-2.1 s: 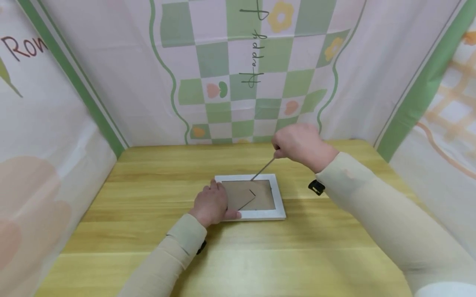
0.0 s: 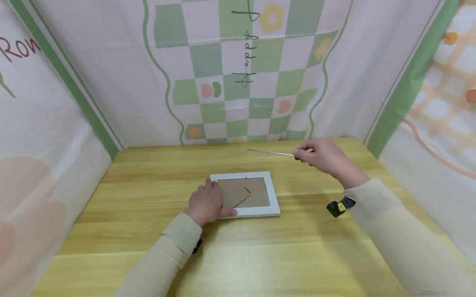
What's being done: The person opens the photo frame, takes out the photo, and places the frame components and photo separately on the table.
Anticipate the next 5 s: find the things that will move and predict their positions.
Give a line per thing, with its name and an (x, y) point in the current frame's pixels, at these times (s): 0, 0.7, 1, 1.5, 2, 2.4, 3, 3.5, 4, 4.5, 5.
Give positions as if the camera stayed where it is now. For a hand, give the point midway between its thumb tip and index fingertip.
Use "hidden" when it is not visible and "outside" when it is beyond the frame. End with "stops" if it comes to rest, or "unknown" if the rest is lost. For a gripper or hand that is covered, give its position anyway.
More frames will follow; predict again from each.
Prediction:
black and yellow screwdriver: (289, 155) (318, 168) (320, 173) (322, 181) (325, 181) stops
left hand: (235, 198) (235, 197) (235, 197) (234, 197) (234, 197) (235, 197) (236, 182) (239, 182) (235, 190) (234, 197) (235, 204)
right hand: (303, 155) (334, 177) (338, 184) (339, 191) (340, 193) (336, 185) (277, 214) (264, 223) (273, 216) (276, 211) (279, 210)

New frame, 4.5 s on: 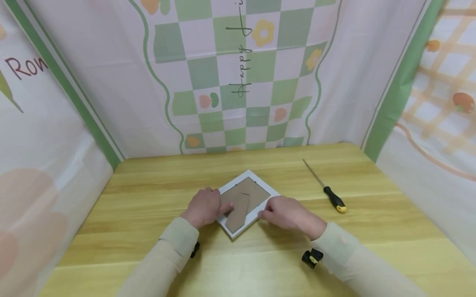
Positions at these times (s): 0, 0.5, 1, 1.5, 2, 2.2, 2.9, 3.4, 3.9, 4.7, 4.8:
white photo frame: (244, 201) (245, 201) (246, 201) (249, 201) (252, 200) (253, 200) (254, 201) (254, 199) (253, 198) (246, 193) (244, 193)
brown backing board with stand: (244, 200) (245, 200) (246, 200) (249, 200) (251, 200) (252, 199) (253, 200) (253, 198) (252, 197) (245, 187) (243, 186)
left hand: (233, 204) (235, 211) (236, 214) (241, 220) (247, 222) (248, 223) (250, 226) (249, 226) (250, 225) (270, 215) (270, 216)
right hand: (275, 217) (278, 215) (278, 212) (280, 209) (282, 207) (281, 206) (280, 205) (279, 202) (277, 197) (267, 200) (266, 199)

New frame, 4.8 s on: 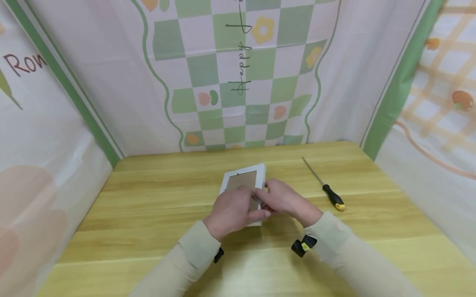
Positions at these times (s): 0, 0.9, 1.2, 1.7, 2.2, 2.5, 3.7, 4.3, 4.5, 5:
white photo frame: (243, 191) (228, 191) (226, 189) (228, 182) (225, 176) (223, 185) (224, 195) (231, 197) (234, 197) (241, 198)
brown backing board with stand: (242, 183) (230, 184) (228, 182) hidden hidden hidden hidden hidden hidden hidden
photo of a potted plant: hidden hidden hidden hidden hidden hidden (225, 193) (232, 196) (235, 196) (242, 197)
left hand: (269, 213) (250, 210) (243, 205) (234, 196) (227, 191) (227, 194) (225, 193) (234, 191) (236, 194) (243, 200)
right hand: (265, 197) (247, 191) (241, 189) (246, 184) (248, 199) (239, 204) (240, 207) (253, 205) (258, 204) (268, 201)

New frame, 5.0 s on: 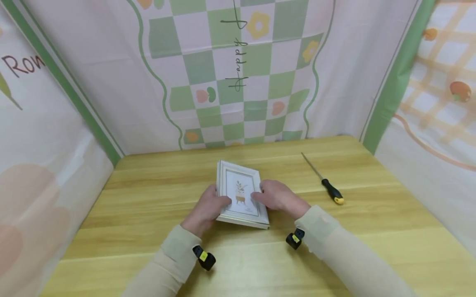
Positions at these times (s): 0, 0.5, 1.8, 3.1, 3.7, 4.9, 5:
left hand: (242, 196) (245, 198) (241, 204) (238, 207) (239, 205) (234, 198) (232, 199)

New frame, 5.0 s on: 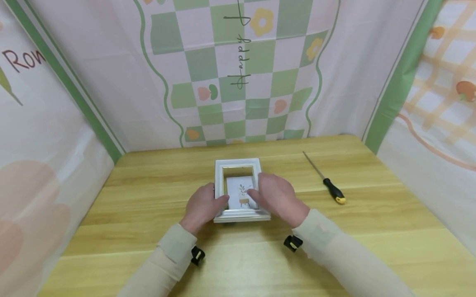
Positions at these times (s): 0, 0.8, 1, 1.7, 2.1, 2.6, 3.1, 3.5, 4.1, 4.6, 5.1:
white photo frame: (239, 189) (221, 193) (210, 192) (180, 193) (170, 194) (161, 197) (157, 201) (154, 201) stops
left hand: (234, 197) (212, 199) (199, 200) (170, 204) (160, 206) (150, 209) (146, 210) (142, 209) (142, 212) (166, 193) (218, 190)
right hand: (265, 192) (251, 193) (253, 188) (261, 190) (262, 192) (261, 192) (261, 194) (263, 194) (264, 198) stops

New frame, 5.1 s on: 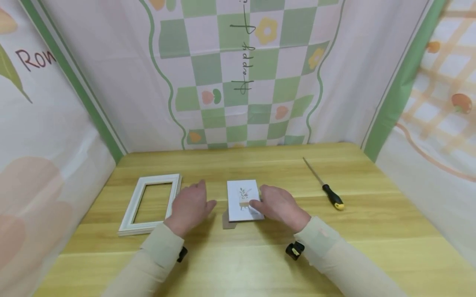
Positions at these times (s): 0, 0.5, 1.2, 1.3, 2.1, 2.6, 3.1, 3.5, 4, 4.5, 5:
left hand: (218, 193) (244, 211) (249, 216) stops
right hand: (266, 203) (267, 203) (267, 203) (267, 202) (267, 200) (265, 201) (265, 197) (267, 198) (268, 191) (269, 196) (274, 202)

